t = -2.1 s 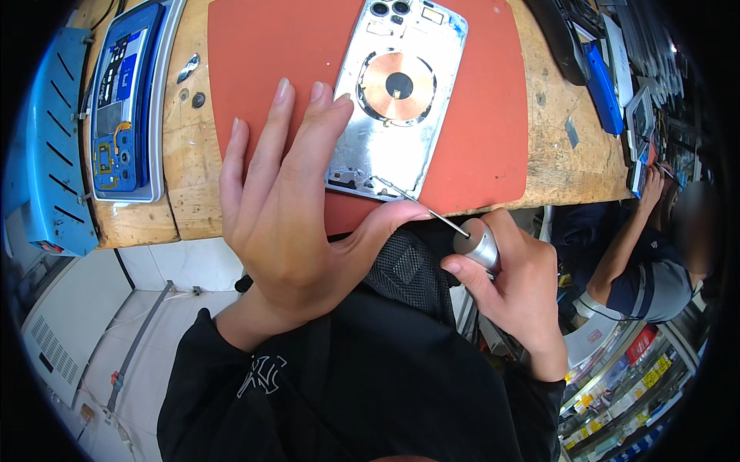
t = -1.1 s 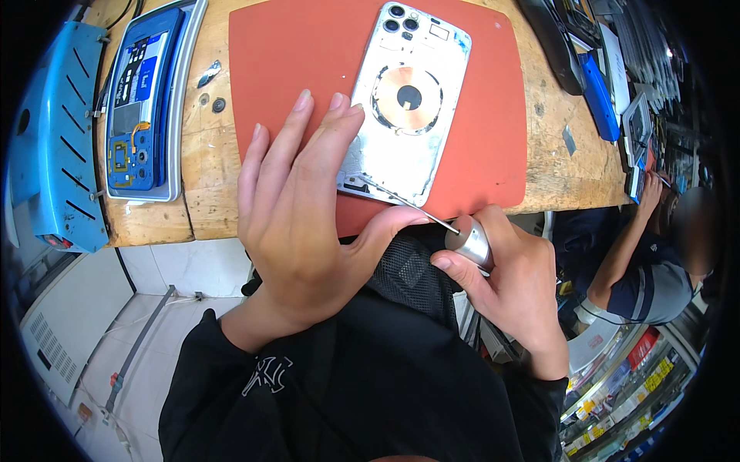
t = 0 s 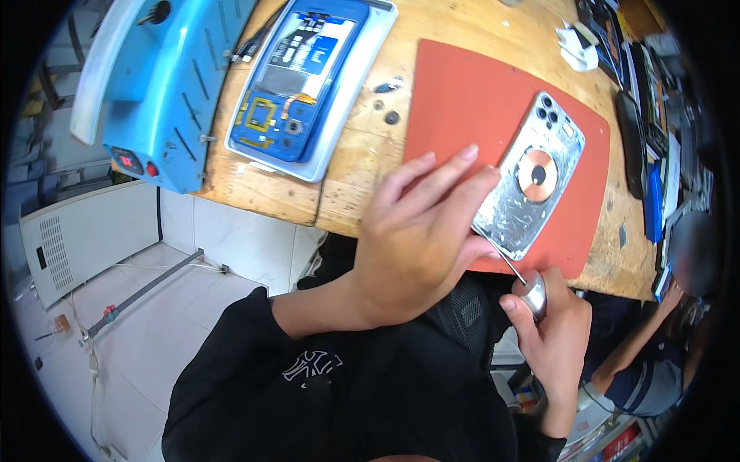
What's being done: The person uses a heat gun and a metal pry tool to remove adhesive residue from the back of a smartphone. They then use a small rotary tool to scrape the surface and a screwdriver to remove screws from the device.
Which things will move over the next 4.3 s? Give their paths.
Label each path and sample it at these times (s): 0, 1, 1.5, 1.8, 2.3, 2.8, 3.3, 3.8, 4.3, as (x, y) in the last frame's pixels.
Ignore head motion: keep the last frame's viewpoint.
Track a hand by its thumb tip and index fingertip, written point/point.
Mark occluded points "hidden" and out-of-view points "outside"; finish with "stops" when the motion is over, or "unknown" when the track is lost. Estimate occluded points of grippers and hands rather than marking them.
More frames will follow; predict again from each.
silver rotary tool with thin metal rod: (531, 292) (534, 293) (518, 305) (498, 309) (506, 307) (503, 301) (503, 298) (500, 304) (489, 299)
left hand: (490, 246)/(490, 180) (497, 246)/(492, 180) (497, 245)/(497, 178) (479, 248)/(500, 178) (491, 248)/(509, 182) (486, 244)/(508, 180) unknown
right hand: (497, 298)/(532, 293) (505, 291)/(528, 294) (500, 313)/(506, 304) (483, 319)/(486, 305) (499, 308)/(485, 305) (500, 302)/(481, 296) (510, 298)/(481, 288) (509, 308)/(478, 297) (496, 295)/(465, 287)

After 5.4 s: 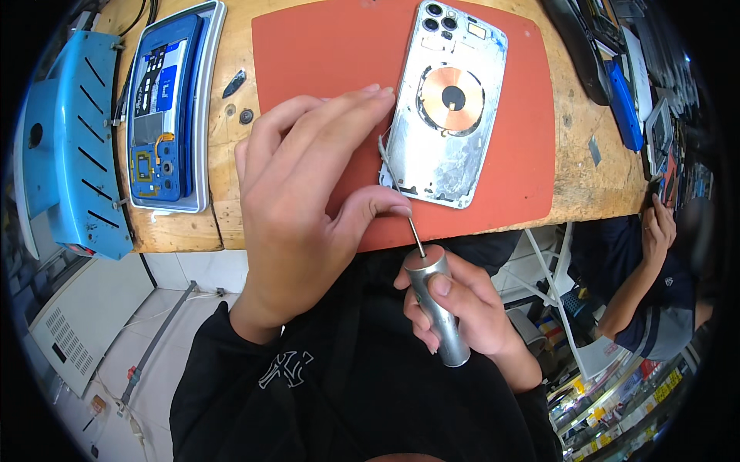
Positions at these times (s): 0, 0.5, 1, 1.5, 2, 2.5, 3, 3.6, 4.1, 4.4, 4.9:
silver rotary tool with thin metal rod: (429, 277) (428, 273) (431, 261) (463, 262) (464, 277) (455, 292) (454, 301) (452, 309) (455, 295) (453, 292) (452, 288)
silver smartphone with exposed copper charging coil: (447, 106) (454, 103) (457, 100) (465, 101) (460, 100) (446, 123) (450, 126) stops
left hand: (384, 196)/(380, 105) (382, 189)/(378, 103) (382, 186)/(379, 100) (405, 154)/(432, 40) (413, 194)/(492, 44) (440, 208)/(472, 59) (450, 202)/(482, 54) (447, 211)/(479, 64) (446, 212)/(478, 69) stops
right hand: (430, 275)/(397, 279) (434, 268)/(394, 271) (447, 244)/(392, 270) (471, 260)/(431, 266) (464, 275)/(436, 279) (455, 292)/(426, 297) (456, 305)/(425, 304) (454, 313)/(424, 312) (460, 297)/(424, 298) (460, 293)/(423, 296) (459, 289)/(421, 290)

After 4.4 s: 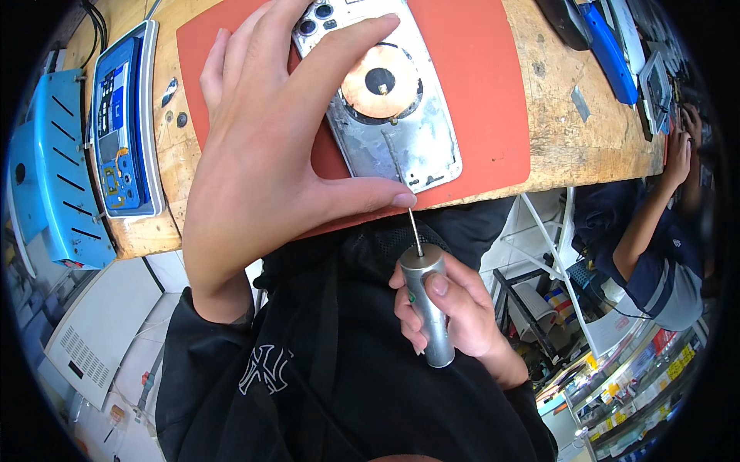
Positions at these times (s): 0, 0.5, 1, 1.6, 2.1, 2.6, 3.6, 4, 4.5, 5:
silver rotary tool with thin metal rod: (423, 275) (421, 270) (421, 267) (436, 262) (433, 270) (428, 278) (439, 282) (443, 283) (452, 281) (453, 264)
silver smartphone with exposed copper charging coil: (380, 90) (381, 90) (383, 90) (384, 89) (384, 88) (384, 89) (388, 88) (389, 88) (389, 87) (394, 99)
left hand: (400, 185)/(394, 21) (397, 184)/(395, 23) (399, 183)/(398, 26) (399, 180)/(403, 30) (394, 180)/(400, 33) (385, 180)/(393, 36) unknown
right hand: (428, 276)/(392, 280) (426, 271)/(389, 274) (427, 270)/(390, 271) (448, 256)/(404, 260) (442, 270)/(402, 274) (430, 282)/(399, 285) (448, 286)/(408, 283) (455, 285)/(413, 283) (467, 280)/(424, 279) (437, 277)/(437, 273)

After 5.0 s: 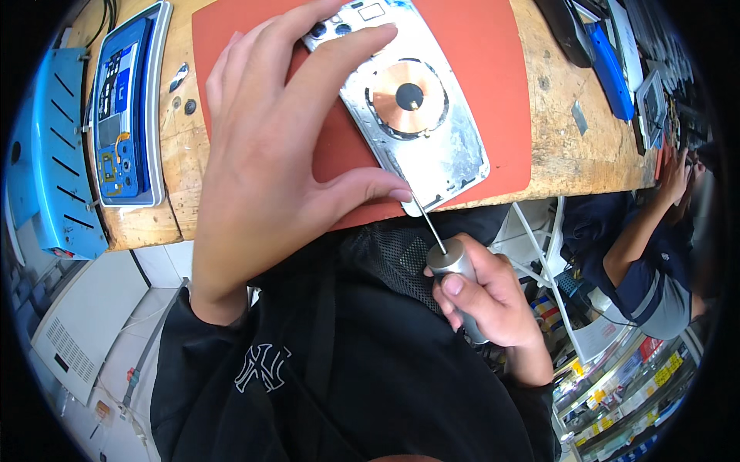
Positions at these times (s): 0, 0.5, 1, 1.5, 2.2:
silver rotary tool with thin metal rod: (451, 267) (447, 260) (441, 248) (450, 257) (453, 260)
left hand: (378, 210)/(406, 69) (365, 173)/(372, 51) (361, 157)/(357, 43) (364, 153)/(360, 41) (365, 158)/(371, 42)
right hand: (435, 279)/(434, 275) (432, 269)/(435, 276) (430, 256)/(417, 252) (437, 265)/(430, 267) (441, 271)/(436, 271)

